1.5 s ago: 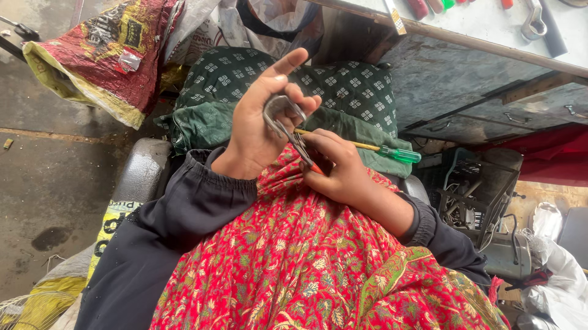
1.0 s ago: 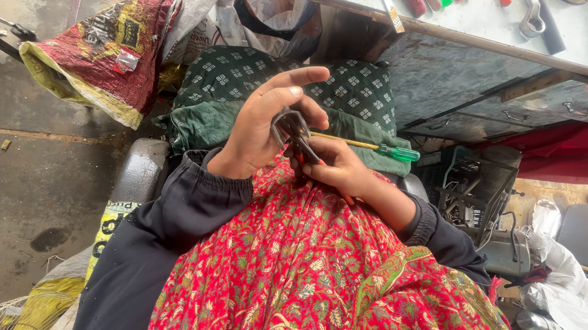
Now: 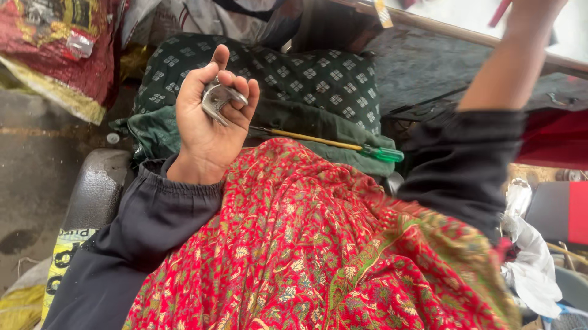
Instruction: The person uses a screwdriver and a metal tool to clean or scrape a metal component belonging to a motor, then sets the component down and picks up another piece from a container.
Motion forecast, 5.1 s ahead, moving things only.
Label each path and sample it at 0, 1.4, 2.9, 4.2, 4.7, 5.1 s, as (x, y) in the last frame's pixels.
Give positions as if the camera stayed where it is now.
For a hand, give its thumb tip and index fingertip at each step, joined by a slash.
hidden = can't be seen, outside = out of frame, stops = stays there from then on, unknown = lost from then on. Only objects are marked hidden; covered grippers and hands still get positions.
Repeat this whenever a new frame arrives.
grey U-shaped metal motor component: (221, 101) (201, 139) (196, 163) (175, 174) (189, 188) (216, 149)
long yellow screwdriver with green handle: (333, 143) (312, 193) (295, 202) (291, 207) (293, 202) (277, 181)
red-handled pliers: (502, 11) (492, 52) stops
left hand: (212, 66)/(220, 51) (168, 92)/(172, 57) (160, 119)/(161, 57) (128, 124)/(148, 61) (151, 119)/(194, 56) (156, 122)/(212, 59)
right hand: (463, 40)/(466, 15) (373, 234)/(363, 208) (362, 261)/(341, 227) (352, 256)/(340, 234) (358, 262)/(342, 230) (327, 251)/(317, 216)

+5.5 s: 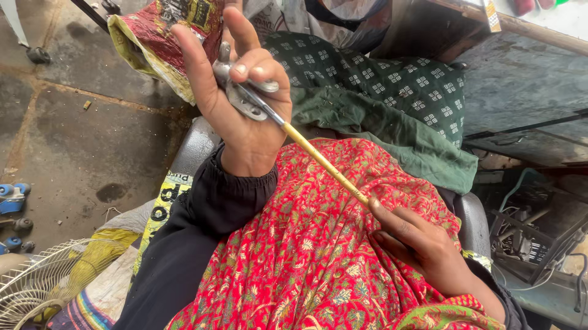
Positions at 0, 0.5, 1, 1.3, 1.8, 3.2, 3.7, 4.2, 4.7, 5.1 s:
grey U-shaped metal motor component: (242, 90) (241, 85) (284, 42) (330, 68) (349, 75) (372, 97) (382, 99) (287, 68) (274, 73) (261, 70)
long yellow screwdriver with green handle: (329, 167) (331, 165) (400, 147) (399, 159) (399, 159) (399, 159) (399, 159) (390, 148) (402, 140) (358, 168)
left hand: (171, 37)/outside (174, 39)/outside (248, 25)/outside (299, 37)/(339, 33) (327, 56)/(344, 42) (368, 97)/(379, 76) (374, 99)/(381, 83) (267, 33)/(294, 20) (253, 32)/(288, 11) (233, 29)/(268, 10)
right hand: (380, 240)/(376, 203) (380, 241)/(376, 203) (421, 179)/(427, 160) (418, 145)/(423, 122) (358, 94)/(354, 71) (364, 108)/(375, 93) (379, 102)/(390, 87) (414, 188)/(423, 175) (435, 202)/(443, 179) (421, 238)/(418, 209)

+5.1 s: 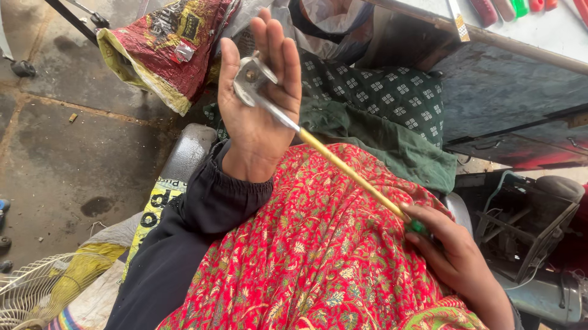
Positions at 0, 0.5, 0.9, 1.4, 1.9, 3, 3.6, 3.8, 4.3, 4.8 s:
grey U-shaped metal motor component: (252, 79) (265, 87) (260, 86) (248, 84) (249, 86) (315, 128) (336, 151) (329, 167) (285, 126) (338, 114)
long yellow screwdriver with green handle: (349, 172) (351, 164) (351, 173) (353, 186) (347, 182) (368, 166) (388, 183) (390, 166) (394, 161) (378, 167)
left hand: (223, 39)/(257, 22) (239, 46)/(264, 18) (244, 46)/(278, 31) (233, 48)/(270, 38) (221, 46)/(263, 27) (362, 134)/(380, 123) (369, 164)/(394, 142) (361, 183)/(398, 139) (323, 131)/(295, 50) (357, 121)/(358, 90)
right hand: (414, 239)/(409, 210) (406, 236)/(400, 202) (415, 248)/(410, 209) (427, 268)/(418, 227) (414, 258)/(405, 216) (383, 198)/(379, 191) (391, 199)/(387, 202) (392, 194)/(387, 196) (408, 189)/(410, 191) (420, 210)/(424, 186)

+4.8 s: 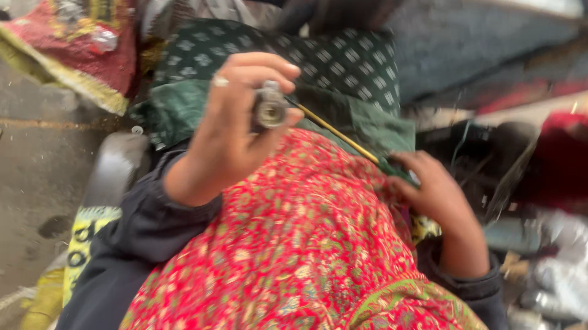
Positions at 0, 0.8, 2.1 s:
grey U-shaped metal motor component: (269, 108) (218, 140) (293, 130)
long yellow screwdriver with green handle: (347, 140) (309, 152) (309, 152)
left hand: (296, 110)/(281, 78) (232, 151)/(223, 133) (301, 141)/(293, 128)
right hand: (393, 180)/(394, 153) (422, 175)/(426, 168) (379, 193)/(379, 181)

